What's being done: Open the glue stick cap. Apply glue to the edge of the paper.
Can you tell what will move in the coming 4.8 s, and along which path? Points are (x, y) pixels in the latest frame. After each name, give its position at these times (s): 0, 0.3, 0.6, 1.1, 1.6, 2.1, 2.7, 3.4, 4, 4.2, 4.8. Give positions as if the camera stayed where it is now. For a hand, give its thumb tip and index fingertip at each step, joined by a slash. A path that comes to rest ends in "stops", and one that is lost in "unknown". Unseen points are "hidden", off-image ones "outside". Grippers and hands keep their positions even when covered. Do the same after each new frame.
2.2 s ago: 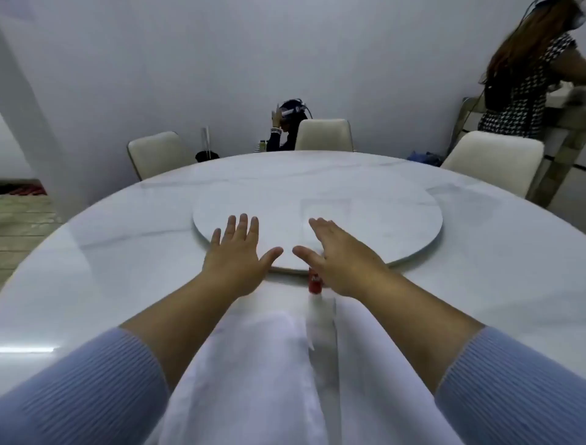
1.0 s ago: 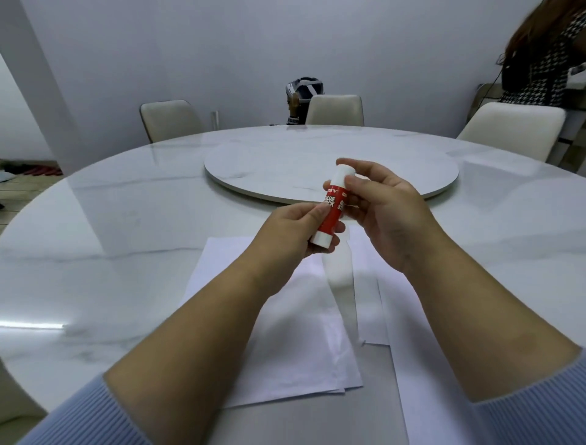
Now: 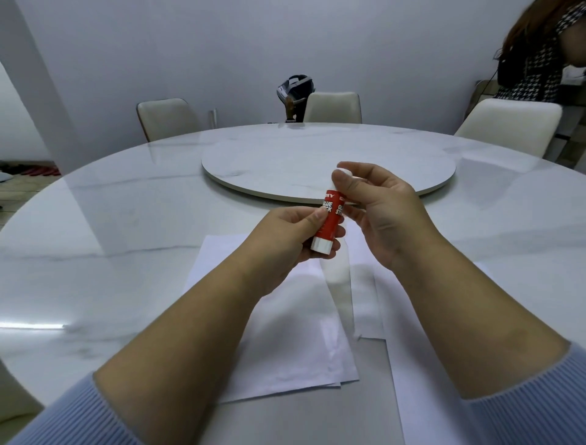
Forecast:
red glue stick: (329, 217) (327, 216) (327, 217) (280, 192) (281, 200) (298, 196) (296, 189) (302, 184) (305, 185) stops
white glue stick cap: (342, 175) (340, 175) (338, 177) (332, 195) (325, 212) stops
left hand: (323, 207)/(341, 219) (322, 207)/(340, 219) (321, 208)/(340, 220) (275, 188)/(281, 186) (281, 186)/(286, 190) (297, 181)/(307, 195) (297, 180)/(301, 186) (301, 182)/(306, 175) (306, 187)/(311, 179) stops
right hand: (333, 172)/(335, 165) (326, 173)/(329, 169) (328, 178)/(327, 170) (337, 184)/(343, 168) (324, 181)/(326, 180) (317, 197)/(300, 231) (307, 213)/(317, 225) (311, 207)/(307, 230) (322, 203)/(319, 227) (329, 194)/(310, 229) (341, 188)/(315, 210)

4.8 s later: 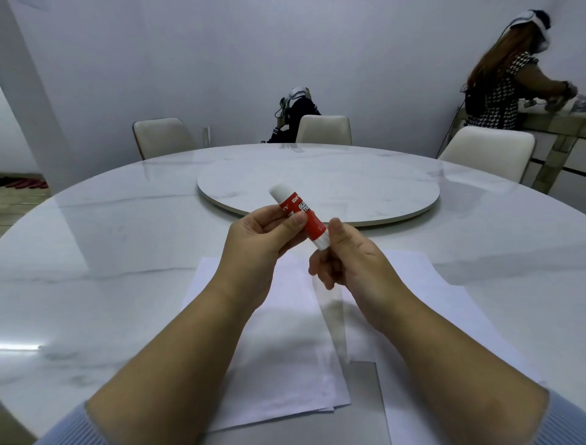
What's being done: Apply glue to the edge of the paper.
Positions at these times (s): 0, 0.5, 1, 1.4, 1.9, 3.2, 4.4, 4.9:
red glue stick: (301, 215) (371, 222) (309, 240) (307, 256) (361, 308) (326, 291) (314, 214) (302, 263)
white paper sheet: (275, 336) (258, 331) (241, 343) (241, 343) (241, 343) (241, 343) (265, 350) (267, 354)
left hand: (301, 217)/(303, 206) (278, 257)/(267, 248) (282, 282)/(281, 253) (280, 283)/(281, 255) (292, 290)/(283, 257) (303, 321)/(304, 277) (276, 343)/(266, 281) (291, 312)/(288, 270)
right hand: (333, 218)/(308, 237) (383, 217)/(382, 226) (310, 212)/(317, 238) (297, 234)/(314, 251) (376, 266)/(359, 298) (316, 264)/(348, 292) (325, 182)/(320, 210) (294, 245)/(307, 265)

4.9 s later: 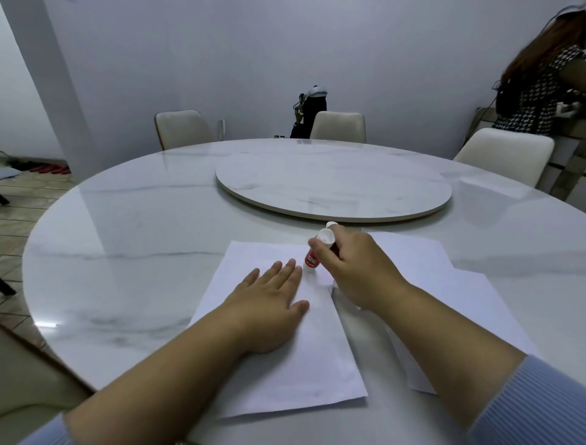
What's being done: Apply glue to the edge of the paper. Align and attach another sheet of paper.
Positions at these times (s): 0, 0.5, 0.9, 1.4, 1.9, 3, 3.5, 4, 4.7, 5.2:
red glue stick: (317, 252) (361, 351) (434, 219) (352, 239) (333, 269) (351, 215) stops
white paper sheet: (284, 330) (284, 330) (263, 352) (251, 318) (263, 319) stops
white paper sheet: (462, 326) (462, 326) (462, 326) (462, 326) (462, 326) (462, 326) (483, 334) (467, 193) (289, 306) (280, 313)
white paper sheet: (261, 254) (261, 254) (261, 254) (295, 267) (300, 259) stops
left hand: (305, 297)/(303, 260) (310, 299)/(305, 261) (287, 322)/(307, 275) (311, 310)/(299, 267) (313, 310)/(306, 265) (319, 330)/(317, 274) (334, 323)/(337, 274) (293, 243)/(277, 177) (229, 298)/(229, 294) (218, 311)/(220, 300)
right hand: (311, 236)/(321, 254) (358, 329)/(358, 345) (478, 180)/(430, 206) (360, 211)/(357, 237) (328, 249)/(340, 271) (354, 214)/(371, 202) (471, 317)/(467, 265) (503, 220)/(493, 200) (340, 313)/(344, 290) (331, 320)/(340, 306)

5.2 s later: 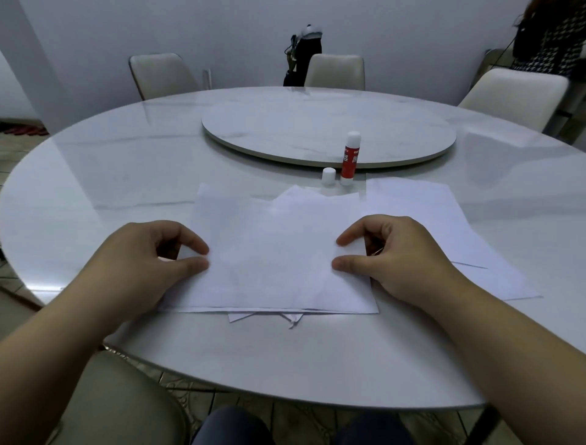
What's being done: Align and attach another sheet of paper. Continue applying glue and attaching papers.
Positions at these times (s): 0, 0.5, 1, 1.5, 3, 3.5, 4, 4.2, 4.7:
red glue stick: (350, 159) (350, 159) (350, 159) (350, 159) (350, 159) (350, 159) (350, 159) (351, 158) (380, 143)
white paper sheet: (229, 311) (229, 311) (229, 311) (229, 311) (291, 242) (434, 91) (384, 118) stops
white paper sheet: (275, 253) (274, 256) (274, 257) (276, 262) (290, 237) (434, 93) (384, 118) stops
white paper sheet: (295, 194) (295, 194) (295, 194) (295, 194) hidden (298, 236) (294, 239) (292, 240) (287, 236)
left hand: (210, 257)/(211, 245) (206, 263)/(208, 247) (206, 267)/(209, 253) (233, 219)/(232, 197) (198, 206)/(187, 188) (271, 267)/(264, 217) (230, 253)/(256, 204) (231, 247)/(263, 217) (320, 202)/(318, 171)
right hand: (329, 262)/(338, 248) (324, 265)/(336, 248) (327, 263)/(335, 246) (330, 217)/(330, 188) (348, 223)/(318, 179) (444, 147)/(451, 120) (356, 159)/(381, 148) (339, 156)/(358, 148) (365, 150)/(378, 138)

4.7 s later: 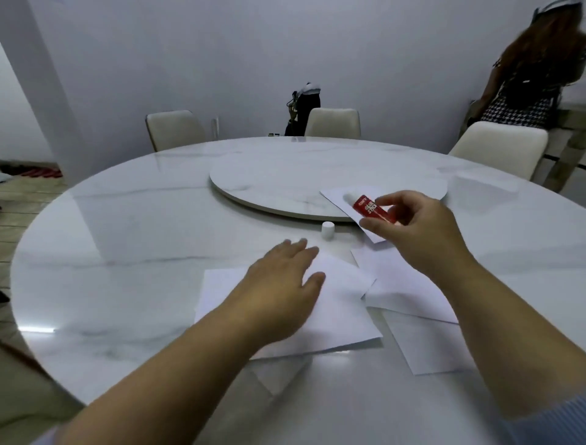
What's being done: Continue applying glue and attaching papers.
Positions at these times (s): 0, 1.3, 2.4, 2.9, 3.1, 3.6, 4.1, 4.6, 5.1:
red glue stick: (374, 212) (417, 246) (368, 370) (383, 239) (348, 254) (380, 316) (369, 226) (318, 258) (419, 211)
white paper sheet: (288, 307) (305, 326) (289, 346) (282, 322) (277, 322) (277, 322) (299, 336) (298, 339) (306, 338)
left hand: (319, 264)/(318, 232) (301, 273)/(290, 238) (315, 298)/(310, 263) (328, 317)/(330, 275) (327, 318)/(331, 277) (326, 319)/(332, 278) (311, 298)/(295, 257) (309, 300)/(291, 259) (311, 295)/(277, 266)
right hand: (360, 215)/(372, 203) (415, 238)/(427, 230) (358, 373)/(354, 361) (374, 235)/(382, 227) (340, 250)/(344, 244) (377, 312)/(372, 304) (360, 221)/(370, 216) (312, 258)/(311, 250) (420, 215)/(442, 212)

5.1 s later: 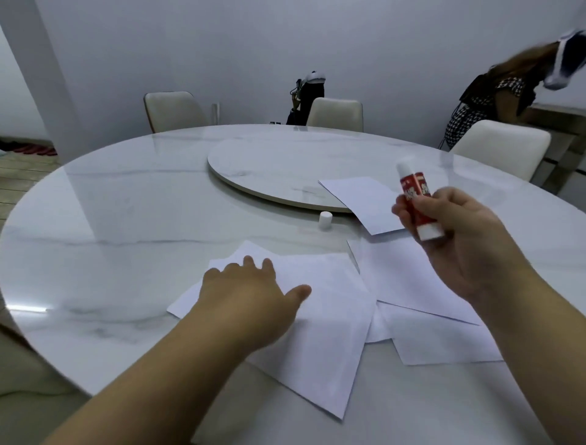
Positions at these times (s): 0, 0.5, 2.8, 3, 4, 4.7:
red glue stick: (419, 201) (330, 213) hidden (332, 212) stops
white paper sheet: (298, 326) (287, 320) stops
white paper sheet: (412, 275) (412, 275) hidden (312, 287) (310, 299) (310, 304)
left hand: (304, 283)/(272, 252) (327, 318)/(294, 263) unknown
right hand: (420, 206)/(442, 204) (320, 219)/(328, 205) unknown

